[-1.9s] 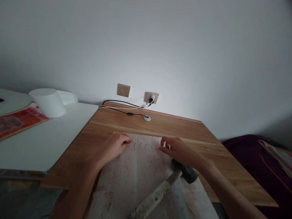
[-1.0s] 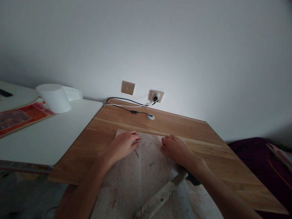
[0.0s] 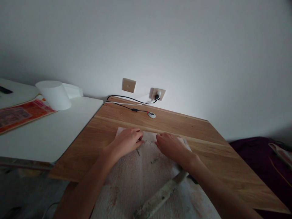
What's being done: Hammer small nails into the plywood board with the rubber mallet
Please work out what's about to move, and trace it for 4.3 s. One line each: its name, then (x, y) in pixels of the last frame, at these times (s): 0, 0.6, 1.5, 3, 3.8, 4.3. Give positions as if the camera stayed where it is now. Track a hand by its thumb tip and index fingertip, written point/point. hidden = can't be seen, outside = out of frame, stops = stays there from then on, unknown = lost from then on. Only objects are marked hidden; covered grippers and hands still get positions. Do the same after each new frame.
left hand: (142, 142)/(139, 142) (145, 143)/(142, 144) (143, 141)/(147, 145) (153, 144)/(148, 145) (124, 151)/(127, 149) (94, 203)/(102, 178)
right hand: (157, 143)/(159, 144) (151, 143)/(154, 143) (162, 139)/(162, 141) (168, 140)/(168, 142) unknown

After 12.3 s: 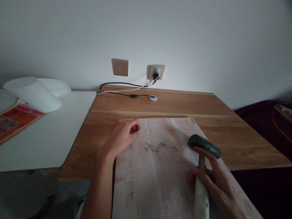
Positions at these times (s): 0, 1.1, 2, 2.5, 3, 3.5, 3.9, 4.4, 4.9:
black rubber mallet with wooden handle: (202, 170) (211, 159) (207, 159) (196, 145) (173, 142) (166, 146) (170, 148) stops
right hand: (195, 162)/(194, 149) (207, 168)/(206, 147) (205, 168)/(202, 159) (194, 154)/(189, 153) (167, 152)/(169, 151) (166, 157)/(166, 155) (169, 158)/(169, 156) (166, 157)/(166, 157) (168, 156)/(168, 155)

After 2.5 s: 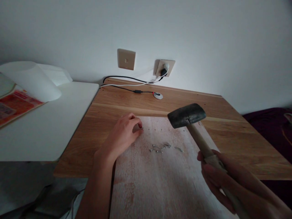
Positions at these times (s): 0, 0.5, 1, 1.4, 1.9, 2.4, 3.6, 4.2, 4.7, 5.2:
black rubber mallet with wooden handle: (206, 151) (181, 145) (171, 149) (176, 151) stops
right hand: (205, 161)/(196, 158) (174, 156)/(175, 154) (171, 160)/(170, 158) (175, 161)/(173, 160) (171, 161)/(170, 160) (174, 159)/(172, 158) (172, 158)/(170, 158) (173, 157)/(170, 156) (173, 159)/(170, 156) (169, 165)/(170, 158)

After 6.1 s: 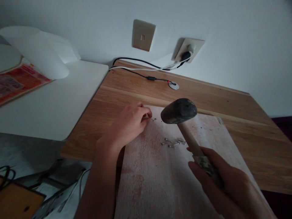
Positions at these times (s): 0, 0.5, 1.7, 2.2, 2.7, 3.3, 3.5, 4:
black rubber mallet with wooden handle: (195, 148) (191, 149) (190, 145) (199, 142) (227, 149) (202, 140) (207, 144) (192, 141)
left hand: (146, 118)/(151, 120) (150, 124)/(151, 118) (149, 127)/(152, 117) (151, 127)/(151, 116) (151, 127)/(152, 114) stops
right hand: (190, 164)/(189, 157) (185, 164)/(184, 156) (183, 158)/(183, 155) (196, 145)/(186, 155) (218, 126)/(197, 132) (184, 119)/(185, 130) (187, 119)/(184, 131) (170, 123)/(172, 129)

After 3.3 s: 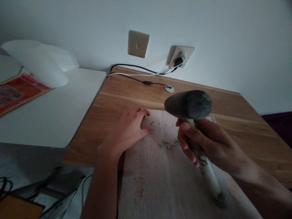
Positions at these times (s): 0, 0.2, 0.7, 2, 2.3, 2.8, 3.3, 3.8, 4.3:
black rubber mallet with wooden handle: (195, 141) (201, 144) (188, 142) (191, 143) (192, 141) (198, 141) (204, 140) (220, 139) (194, 144)
right hand: (179, 122)/(180, 133) (181, 122)/(180, 133) (167, 126)/(169, 131) (169, 126)/(173, 135) (171, 125)/(174, 134) (175, 122)/(180, 131) (176, 122)/(183, 133) (186, 119)/(192, 132) (172, 126)/(176, 135)

